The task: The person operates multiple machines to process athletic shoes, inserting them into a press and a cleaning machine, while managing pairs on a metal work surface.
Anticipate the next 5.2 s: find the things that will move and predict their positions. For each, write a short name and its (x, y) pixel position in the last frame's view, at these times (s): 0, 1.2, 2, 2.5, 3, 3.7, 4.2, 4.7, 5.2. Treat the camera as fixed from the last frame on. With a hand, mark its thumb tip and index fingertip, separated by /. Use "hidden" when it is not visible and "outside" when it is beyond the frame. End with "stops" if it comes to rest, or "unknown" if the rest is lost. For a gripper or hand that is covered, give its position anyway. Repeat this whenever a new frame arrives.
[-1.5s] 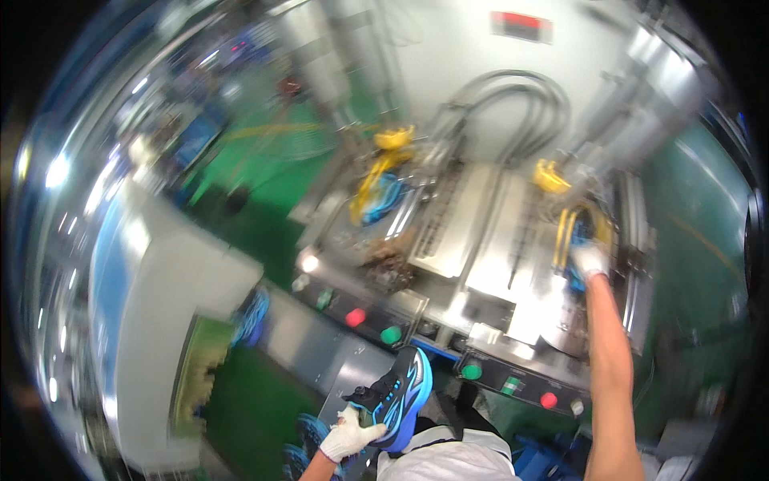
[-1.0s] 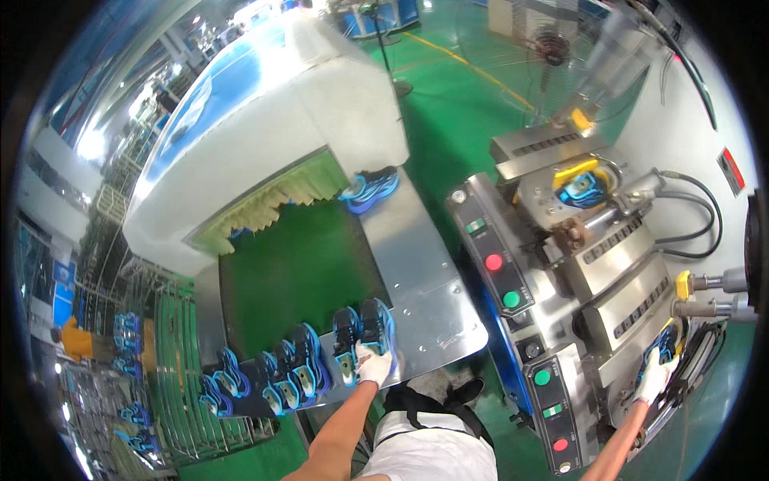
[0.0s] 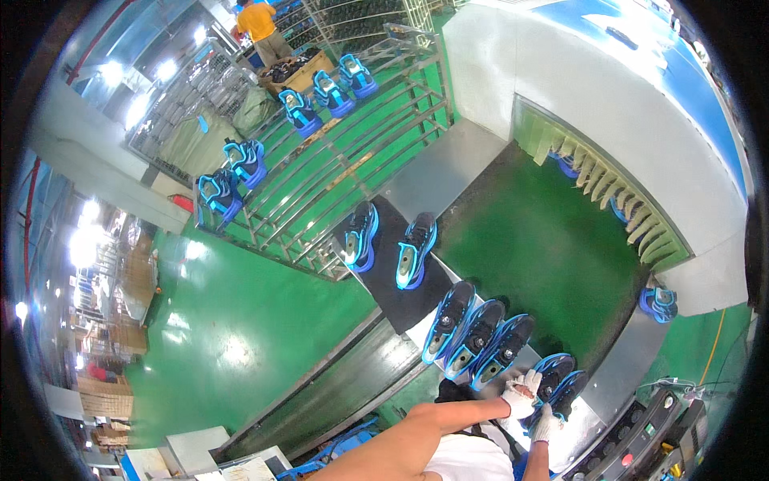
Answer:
black and blue athletic shoe: (562, 397) (563, 400) (560, 406) (557, 409) (538, 459) outside hidden outside hidden
black and blue athletic shoe: (547, 375) (553, 377) (550, 383) (557, 380) (555, 426) outside outside outside hidden
left hand: (534, 403)/(538, 375) (529, 408)/(533, 387) (525, 411)/(533, 388) (537, 403)/(541, 376) (533, 441)/(548, 410) outside/(531, 476) outside outside (577, 469)/(585, 462)
right hand: (546, 405)/(551, 404) (537, 407)/(532, 399) (528, 420)/(538, 417) (547, 416)/(554, 414) (536, 461)/(534, 461) outside outside outside outside

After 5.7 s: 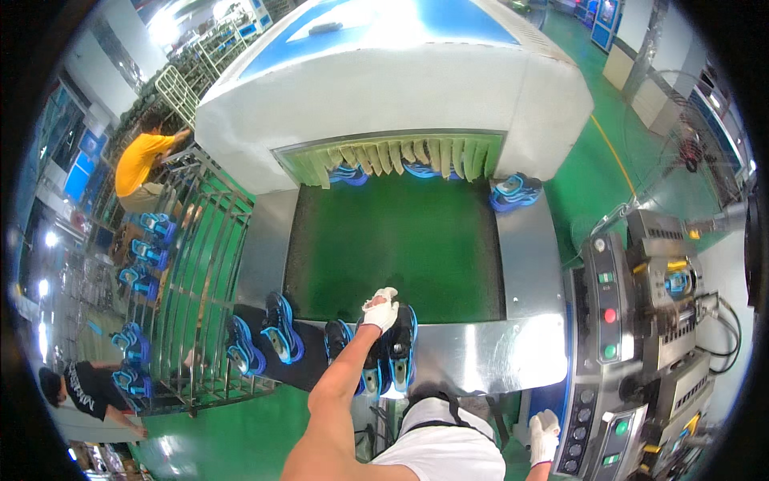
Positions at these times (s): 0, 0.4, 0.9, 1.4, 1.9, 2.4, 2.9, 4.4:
black and blue athletic shoe: (678, 284) (678, 284) (678, 284) (678, 284) (678, 284) (678, 284) (673, 274) (446, 328)
black and blue athletic shoe: (348, 176) (348, 176) (354, 180) (427, 263) (594, 320) (670, 414) (658, 421) (698, 277)
left hand: (399, 302)/(397, 291) (372, 206)/(368, 191) (342, 172)/(338, 169) (400, 229)/(406, 238) (593, 346)/(594, 343) (681, 290)/(685, 266) (677, 274)/(676, 245) (460, 355)/(430, 342)
right hand: (536, 423)/(548, 415) (527, 453)/(538, 451) (523, 454)/(527, 455) (501, 364)/(512, 354) (550, 353)/(563, 338) (639, 441)/(641, 421) (619, 454)/(624, 447) (657, 298)/(672, 289)

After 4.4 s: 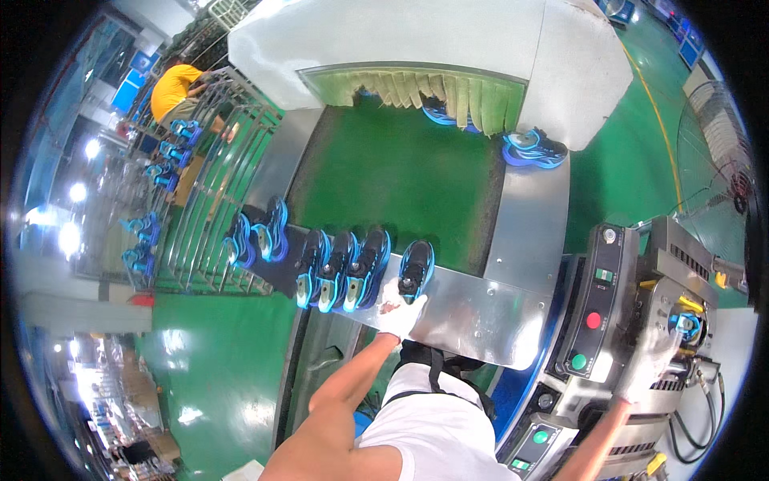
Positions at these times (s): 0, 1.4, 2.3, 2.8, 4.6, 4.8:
black and blue athletic shoe: (416, 271) (407, 272) (398, 272) stops
black and blue athletic shoe: (368, 95) (368, 95) (395, 89) (395, 112) outside hidden
left hand: (421, 302)/(395, 280) (413, 271)/(409, 270) (388, 89)/(383, 90) (392, 128)/(391, 126) outside/(628, 469) (583, 458)/(611, 447)
right hand: (654, 325)/(675, 324) (488, 401)/(510, 398) (448, 445)/(452, 453) (461, 384)/(478, 385) outside outside

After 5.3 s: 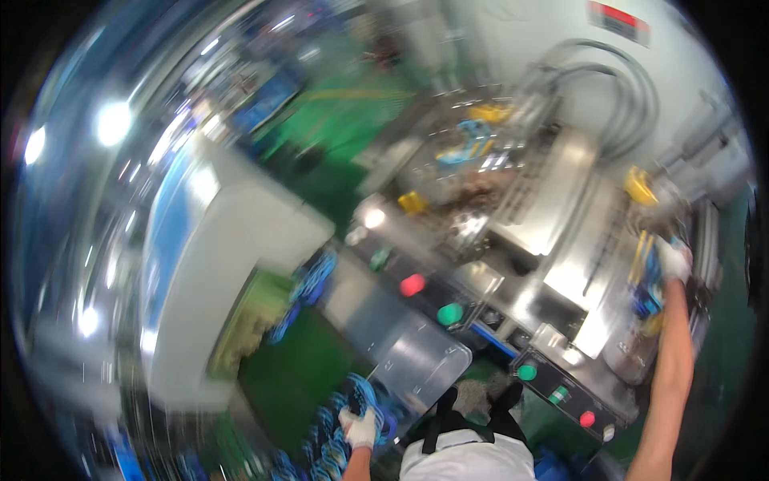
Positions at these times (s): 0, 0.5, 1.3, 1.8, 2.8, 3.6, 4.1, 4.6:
black and blue athletic shoe: (466, 144) (466, 144) (466, 144) (466, 144) (466, 144) (466, 144) (494, 144) (453, 159)
black and blue athletic shoe: (650, 278) (686, 272) stops
black and blue athletic shoe: (286, 322) (286, 322) (286, 322) (286, 322) (321, 360) (472, 379) (534, 347) (531, 318)
left hand: (374, 406)/(352, 404) (379, 421)/(360, 407) (354, 391)/(354, 392) (334, 371)/(333, 367) (297, 348)/(307, 349) (380, 277)/(366, 249) (494, 171)/(472, 142) (443, 176)/(414, 149)
right hand: (665, 238)/(676, 244) (619, 294)/(651, 264) (473, 417)/(496, 388) (524, 467)/(547, 454) (375, 404)/(398, 378) (488, 407)/(487, 369) (531, 395)/(543, 358) (531, 355)/(546, 321)

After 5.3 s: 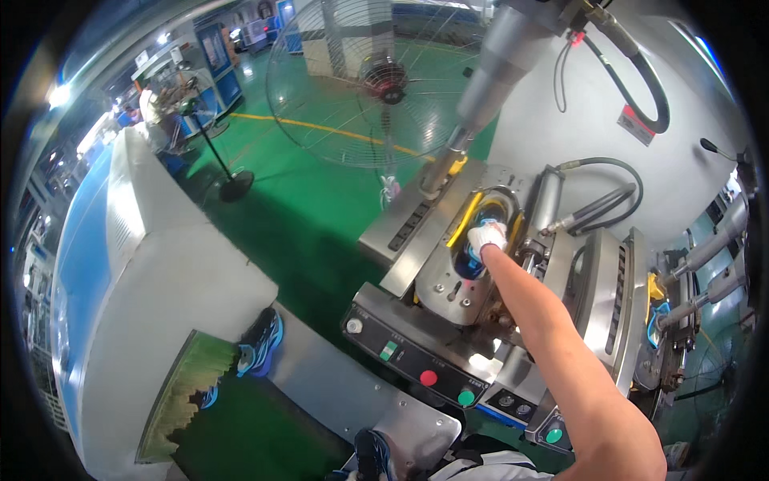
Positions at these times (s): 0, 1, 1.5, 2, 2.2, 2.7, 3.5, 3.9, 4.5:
black and blue athletic shoe: outside outside outside outside outside outside (331, 458) (410, 479) hidden
black and blue athletic shoe: (374, 456) (352, 441) (357, 454) (371, 463) (362, 458) (359, 458) (359, 450) outside hidden
black and blue athletic shoe: (482, 239) (499, 245) (480, 239) (480, 245) (495, 240) (463, 310) (463, 310) hidden hidden
left hand: (382, 473)/(358, 470) (387, 472)/(361, 473) (388, 471)/(361, 470) outside/(360, 480) (386, 468)/(359, 469) (390, 469)/(363, 468) (359, 474)/(328, 468) outside/(382, 476) unknown
right hand: (477, 231)/(483, 230) (504, 199)/(505, 198) (486, 205)/(494, 206) (479, 220)/(485, 220) (487, 217)/(492, 218) (457, 386)/(455, 353) (362, 470)/(381, 454) outside unknown

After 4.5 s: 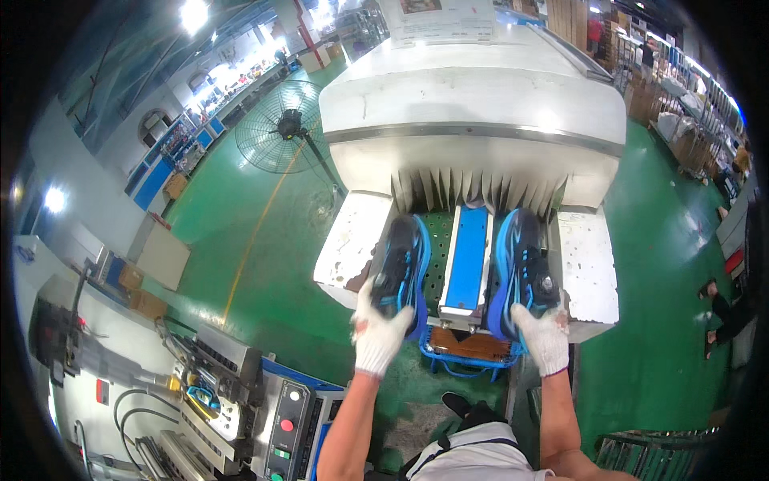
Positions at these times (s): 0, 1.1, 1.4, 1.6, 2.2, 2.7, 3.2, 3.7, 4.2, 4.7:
black and blue athletic shoe: (402, 274) hidden hidden hidden hidden (432, 198) (432, 198) (432, 198) (432, 198) hidden
black and blue athletic shoe: (523, 274) hidden hidden hidden hidden (516, 203) (516, 203) (516, 203) (516, 203) hidden
black and blue athletic shoe: (202, 398) (202, 398) (202, 398) (202, 398) (202, 398) (202, 398) (202, 398) (205, 392) outside outside
black and blue athletic shoe: hidden hidden hidden hidden outside outside (263, 451) (278, 415) (197, 388) (207, 389)
left hand: (410, 311)/(376, 281) outside outside unknown
right hand: (514, 310)/(537, 289) (352, 448)/(355, 443) (359, 467)/(351, 456) (352, 480)/(352, 464) outside outside (286, 453)/(285, 439) (302, 422)/(314, 405) (197, 384)/(201, 376) (204, 392)/(210, 378)

